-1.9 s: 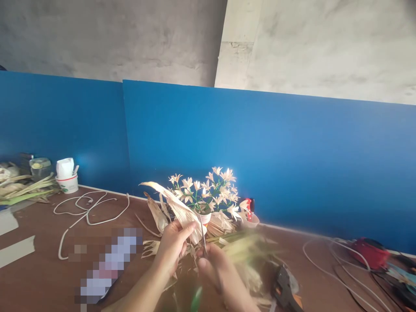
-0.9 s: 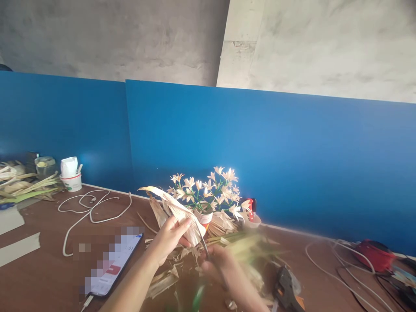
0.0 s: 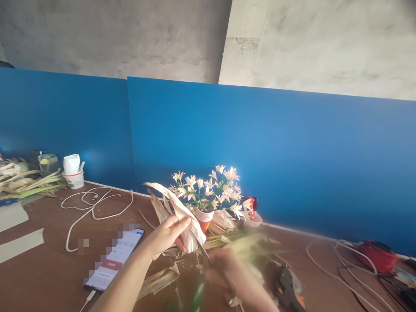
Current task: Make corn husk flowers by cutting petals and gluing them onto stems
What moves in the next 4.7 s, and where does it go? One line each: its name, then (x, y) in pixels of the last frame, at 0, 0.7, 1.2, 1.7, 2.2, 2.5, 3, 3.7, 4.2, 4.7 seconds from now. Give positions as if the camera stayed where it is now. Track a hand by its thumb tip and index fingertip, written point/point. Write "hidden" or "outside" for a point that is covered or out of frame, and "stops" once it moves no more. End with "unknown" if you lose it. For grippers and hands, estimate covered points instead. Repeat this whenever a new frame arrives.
metal scissors: (206, 255) (205, 255) (207, 259) (208, 258) (209, 256) (210, 255) (210, 255) (210, 253) (209, 251) (212, 249)
left hand: (191, 217)/(190, 224) (195, 222)/(191, 231) (196, 221)/(193, 228) (195, 242)/(195, 224) (195, 241)/(196, 226) (196, 239)/(197, 225) (198, 240)/(200, 224) (198, 239)/(201, 223) (200, 238)/(202, 224) (207, 237)/(204, 225)
right hand: (200, 276)/(207, 273) (203, 279)/(207, 274) (202, 286)/(208, 277) (207, 285)/(210, 276) (206, 282)/(209, 273) (207, 281)/(210, 272) (203, 267)/(209, 271) (205, 272)/(208, 269) (210, 269)/(208, 266) (205, 264)/(209, 262)

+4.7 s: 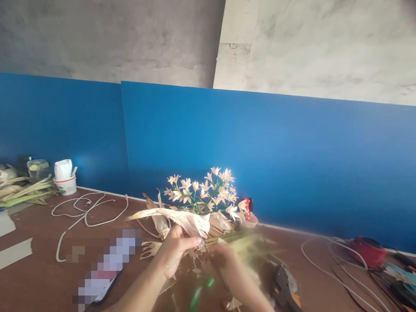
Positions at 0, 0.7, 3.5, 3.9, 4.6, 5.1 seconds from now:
pale dried corn husk: (178, 218) hidden (175, 221) (172, 224) stops
right hand: (201, 267)/(205, 265) (201, 269)/(204, 271) (210, 268)/(208, 271) (209, 258)/(208, 268) (209, 268)/(210, 266) (210, 267)/(211, 266)

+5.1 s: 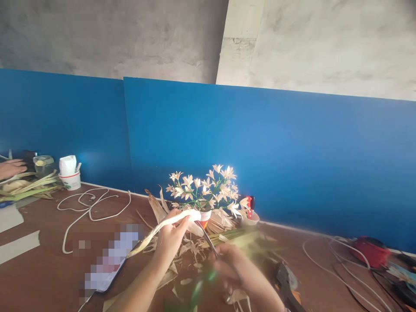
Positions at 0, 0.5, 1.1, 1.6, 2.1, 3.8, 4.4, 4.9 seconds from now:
metal scissors: (212, 245) (212, 246) (211, 249) (210, 254) (208, 258) (205, 261) stops
left hand: (192, 216)/(191, 217) (191, 215)/(191, 213) (193, 215)/(194, 220) (193, 219)/(196, 221) (197, 226)/(198, 229) (194, 222)/(194, 227) stops
right hand: (211, 262)/(212, 262) (210, 264)/(212, 263) (211, 267)/(214, 267) (211, 278)/(212, 274) (211, 283)/(212, 278) (205, 287)/(207, 281) (209, 286)/(207, 278) (210, 282)/(208, 275)

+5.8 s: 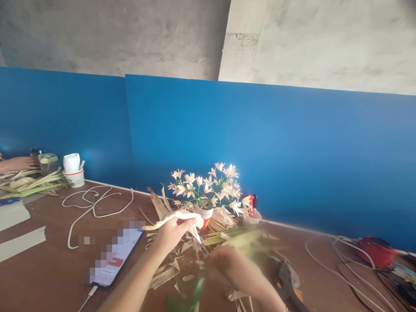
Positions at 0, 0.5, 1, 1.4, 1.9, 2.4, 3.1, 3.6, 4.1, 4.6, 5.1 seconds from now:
left hand: (194, 219)/(196, 219) (194, 219)/(195, 220) (194, 219)/(196, 220) (194, 217)/(194, 218) (195, 215)/(196, 216) (194, 215)/(196, 213) (193, 212)/(193, 212) (192, 218)/(193, 217) (193, 222)/(193, 223) (195, 227)/(194, 227) (197, 227)/(196, 229)
right hand: (209, 275)/(209, 270) (209, 275)/(210, 269) (210, 276)/(210, 270) (209, 273)/(210, 269) (210, 269)/(210, 269) (210, 266)/(211, 265) (208, 270)/(211, 267) (215, 281)/(215, 278) stops

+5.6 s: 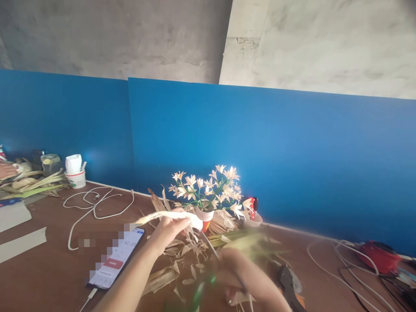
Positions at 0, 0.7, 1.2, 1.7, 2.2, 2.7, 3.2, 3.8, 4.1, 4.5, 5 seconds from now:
pale dried corn husk: (175, 215) (187, 211) (185, 212) (185, 213) (184, 213) (183, 212) (185, 211) (186, 212) (186, 213) (184, 212) (179, 206)
metal scissors: (214, 251) (228, 236) (211, 241) (211, 240) (209, 240) (209, 243) (210, 248) (210, 254) stops
left hand: (193, 220)/(194, 220) (210, 232)/(209, 229) (203, 224)/(205, 220) (205, 225)/(206, 222) (202, 222)/(202, 222) (202, 223)/(201, 220) (201, 226)/(198, 224) (201, 232)/(195, 225) (199, 226)/(196, 222) (195, 222)/(191, 224) (191, 216)/(189, 220)
right hand: (214, 273)/(215, 270) (214, 240)/(218, 239) (202, 255)/(202, 251) (203, 256)/(204, 254) (200, 252)/(203, 257) (201, 256)/(204, 258) (202, 262)/(206, 264) (202, 269)/(211, 275) (206, 272)/(209, 276) (206, 274)/(209, 276) (204, 279)/(208, 276)

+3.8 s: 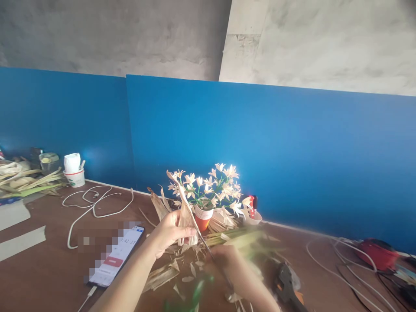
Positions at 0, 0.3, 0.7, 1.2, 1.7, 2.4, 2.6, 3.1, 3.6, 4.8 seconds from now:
pale dried corn husk: (185, 211) (186, 211) (184, 210) (178, 204) (183, 206) (182, 205) (181, 206) (179, 208) (178, 211) (182, 220)
metal scissors: (209, 251) (209, 252) (208, 252) (208, 254) (208, 257) (208, 256) (209, 253) (210, 251) (212, 250) (216, 244)
left hand: (200, 230)/(194, 223) (198, 224)/(195, 220) (194, 220)/(191, 222) (191, 214)/(188, 218) (197, 222)/(193, 223) (197, 220)/(193, 221) (197, 220)/(194, 219) (195, 218)/(193, 217) (196, 222)/(194, 221) (201, 230)/(198, 227)
right hand: (201, 267)/(210, 273) (205, 270)/(209, 273) (206, 271)/(208, 273) (203, 276)/(207, 274) (202, 279)/(203, 277) (202, 277)/(205, 278) (204, 274)/(206, 276) (210, 269)/(211, 274) (209, 267)/(208, 269) (201, 262)/(207, 263)

